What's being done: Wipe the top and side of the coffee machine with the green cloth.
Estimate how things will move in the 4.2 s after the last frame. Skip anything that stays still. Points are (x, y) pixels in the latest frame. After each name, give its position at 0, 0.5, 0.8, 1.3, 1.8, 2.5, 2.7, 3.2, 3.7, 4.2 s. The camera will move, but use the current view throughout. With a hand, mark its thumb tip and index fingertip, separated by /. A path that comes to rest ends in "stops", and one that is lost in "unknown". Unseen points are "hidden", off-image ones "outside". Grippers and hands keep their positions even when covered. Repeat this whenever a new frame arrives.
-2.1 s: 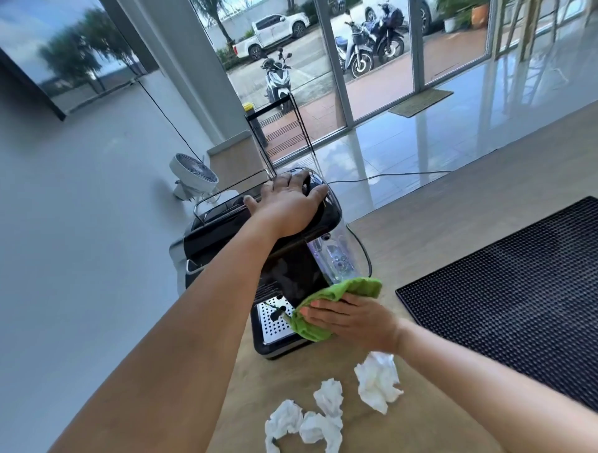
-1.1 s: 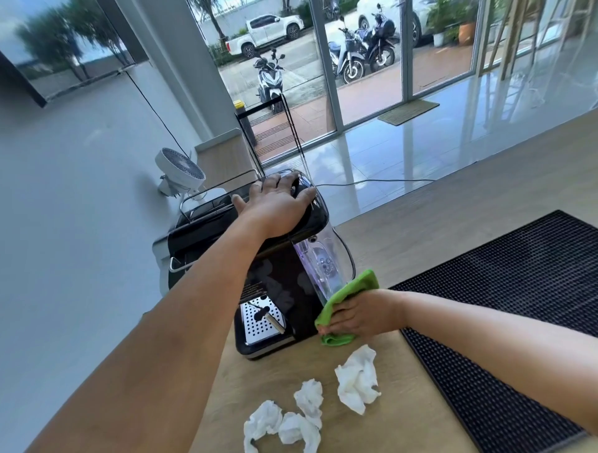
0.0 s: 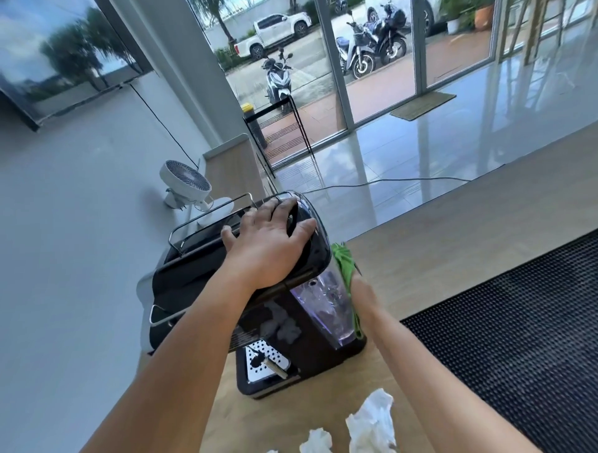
green cloth: (347, 276) (336, 253) (332, 239) (327, 251) (331, 266) (324, 262) (332, 287) (310, 240) (310, 212) (329, 259)
left hand: (311, 216)/(295, 194) (309, 216)/(296, 194) (308, 216)/(296, 193) (308, 219)/(297, 196) (310, 219)/(298, 196) (307, 218)/(295, 197) (304, 226)/(292, 202) (293, 219)/(281, 197) (310, 218)/(298, 194) (308, 216)/(296, 194)
right hand: (343, 264)/(320, 266) (332, 237)/(309, 253) (329, 236)/(306, 234) (321, 245)/(312, 263) (309, 240)/(304, 262) (328, 248)/(310, 266) (331, 264)/(316, 278) (308, 226)/(289, 244) (287, 195)/(279, 216) (326, 249)/(314, 269)

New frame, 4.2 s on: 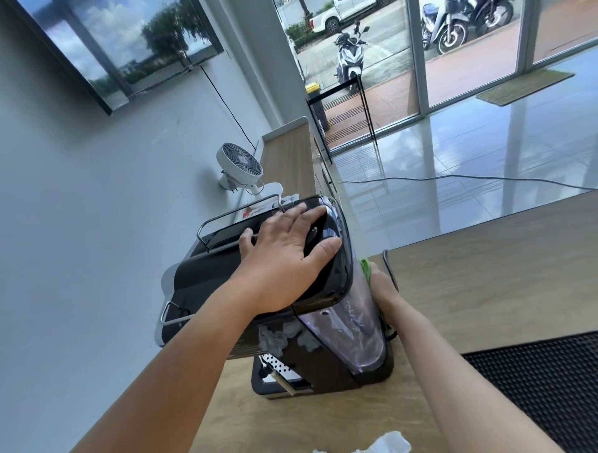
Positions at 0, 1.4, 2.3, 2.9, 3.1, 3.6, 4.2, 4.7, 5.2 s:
green cloth: (365, 270) (296, 373) (311, 353) (352, 371) (348, 376) (356, 374) (294, 325) (400, 380) (341, 344)
left hand: (333, 234)/(327, 204) (256, 266)/(262, 228) (252, 266)/(261, 228) (251, 265)/(260, 228) (252, 264)/(260, 226) (255, 267)/(262, 228) (257, 268)/(261, 228) (263, 265)/(266, 233) (318, 227)/(303, 205)
right hand: (363, 259)/(348, 277) (288, 387)/(316, 352) (335, 367)/(286, 354) (382, 385)/(342, 367) (378, 394)/(344, 379) (382, 394)/(344, 391) (316, 336)/(271, 327) (402, 401)/(380, 387) (354, 361)/(335, 334)

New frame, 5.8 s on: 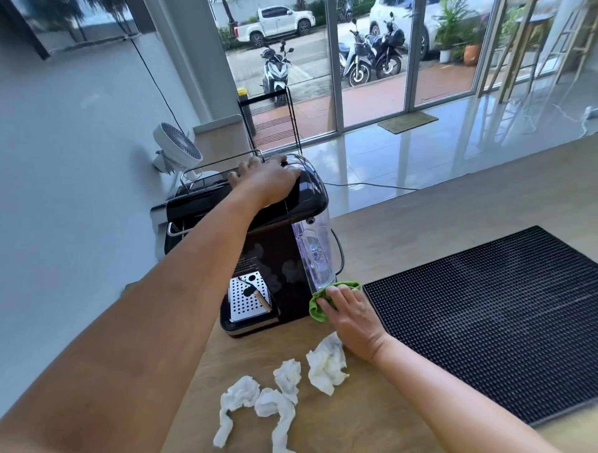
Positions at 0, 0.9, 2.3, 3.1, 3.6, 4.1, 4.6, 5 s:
green cloth: (329, 299) (320, 294) (326, 197) (359, 241) (256, 258) (254, 243) (304, 183) (309, 160)
black espresso machine: (258, 243) (258, 243) (258, 243) (258, 243) (249, 244) (248, 245) (256, 239) (273, 233)
left hand: (297, 167)/(283, 155) (297, 167)/(286, 156) (293, 164)/(282, 154) (272, 143)/(272, 147) (227, 157)/(230, 156) (219, 156)/(227, 164) (195, 176)/(205, 181) (196, 182)/(205, 187)
right hand: (337, 311)/(321, 298) (328, 291)/(334, 277) (315, 179)/(302, 192) (363, 219)/(342, 211) (240, 216)/(229, 225) (246, 215)/(230, 218) (296, 156)/(287, 163) (297, 139)/(295, 146)

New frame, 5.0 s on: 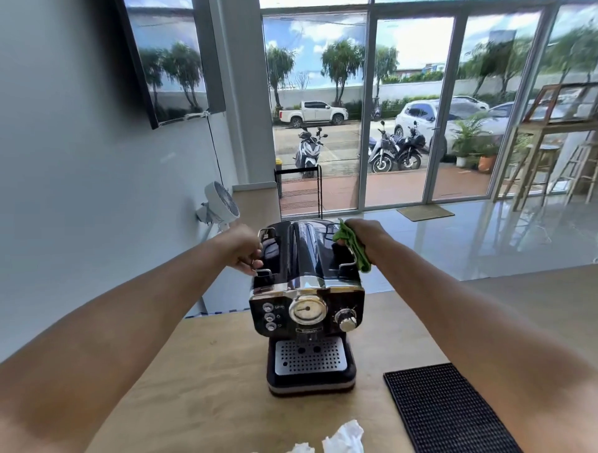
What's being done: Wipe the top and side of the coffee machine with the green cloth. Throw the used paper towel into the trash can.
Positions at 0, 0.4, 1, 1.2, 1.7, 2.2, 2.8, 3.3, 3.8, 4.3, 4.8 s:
green cloth: (352, 245) (353, 243) (359, 259) (361, 265) (374, 273) (416, 321) (512, 355) outside outside outside outside
large crumpled paper towel: (344, 438) (344, 438) (344, 438) (344, 438) (344, 438) (344, 438) (344, 438) (344, 438) (344, 438) (344, 451) hidden
left hand: (254, 246)/(261, 252) (260, 246)/(263, 255) (262, 248)/(264, 262) (262, 253)/(263, 264) (269, 242)/(269, 235) (396, 304)/(373, 285) (454, 307)/(440, 303) (473, 440)/(464, 438) outside/(444, 449) outside/(280, 447) outside
right hand: (345, 226)/(342, 231) (343, 224)/(340, 230) (341, 237)/(342, 246) (343, 241)/(345, 249) (362, 239)/(364, 247) (432, 269)/(404, 278) (503, 323)/(487, 303) (529, 425)/(509, 422) (507, 445)/(485, 418) outside/(362, 417) (351, 441)/(324, 415)

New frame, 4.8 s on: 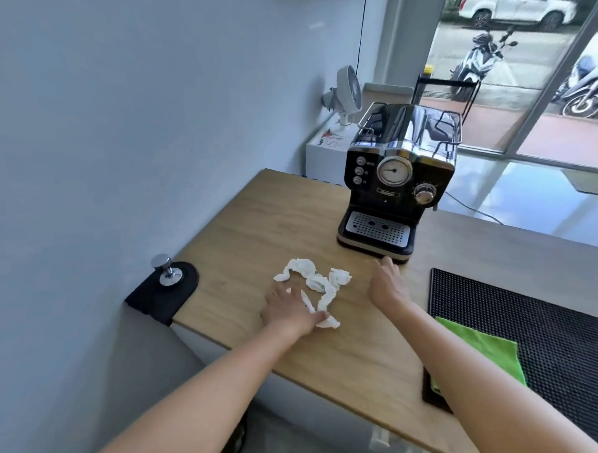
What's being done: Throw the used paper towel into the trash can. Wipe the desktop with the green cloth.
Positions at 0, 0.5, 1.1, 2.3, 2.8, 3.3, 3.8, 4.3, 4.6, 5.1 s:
crumpled paper towel with a tail: (298, 268) (298, 268) (280, 272) (210, 430) hidden hidden hidden hidden hidden hidden
long twisted paper towel: (324, 298) (296, 309) (246, 303) outside hidden hidden hidden hidden hidden hidden
left hand: (328, 312)/(295, 284) (282, 305)/(289, 303) (227, 306)/(240, 300) outside (178, 452)/(182, 444) (139, 420)/(150, 413) (250, 309)/(261, 309) (360, 293)/(368, 297) (355, 295)/(357, 289) (339, 302)/(342, 283)
right hand: (379, 282)/(367, 261) (344, 270)/(337, 265) (296, 276)/(290, 277) (213, 434)/(214, 437) (222, 422)/(219, 420) (182, 406)/(175, 406) (275, 314)/(263, 309) (406, 308)/(395, 299) (391, 317)/(388, 305) (381, 315)/(385, 303)

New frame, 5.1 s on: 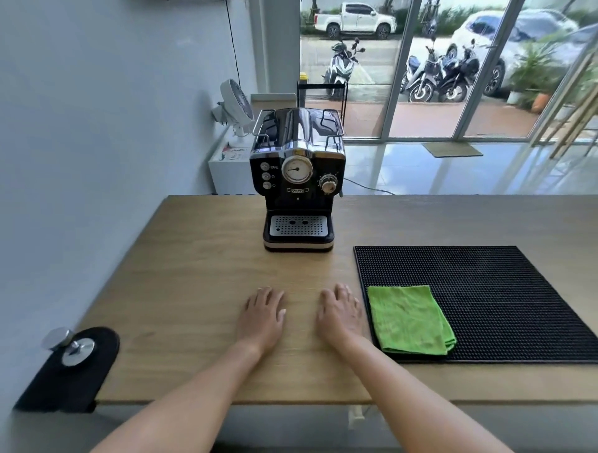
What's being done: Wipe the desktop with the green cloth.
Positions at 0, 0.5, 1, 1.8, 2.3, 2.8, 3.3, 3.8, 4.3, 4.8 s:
green cloth: (409, 319) (408, 320) (405, 319) (321, 309) (281, 284) (296, 302) (243, 308) (221, 299) (202, 281) (165, 245)
left hand: (283, 306)/(281, 287) (326, 298)/(326, 288) (378, 299)/(372, 286) (291, 283)/(288, 270) (204, 307)/(194, 289) (199, 308)/(192, 289) (171, 301)/(164, 284) (147, 292)/(133, 280) (143, 284)/(128, 273) (143, 284)/(128, 273)
right hand: (324, 304)/(324, 292) (388, 294)/(388, 280) (414, 298)/(428, 281) (310, 304)/(317, 275) (262, 287)/(279, 265) (284, 301)/(298, 279) (242, 316)/(241, 294) (220, 317)/(212, 296) (196, 300)/(191, 282) (154, 260)/(153, 246)

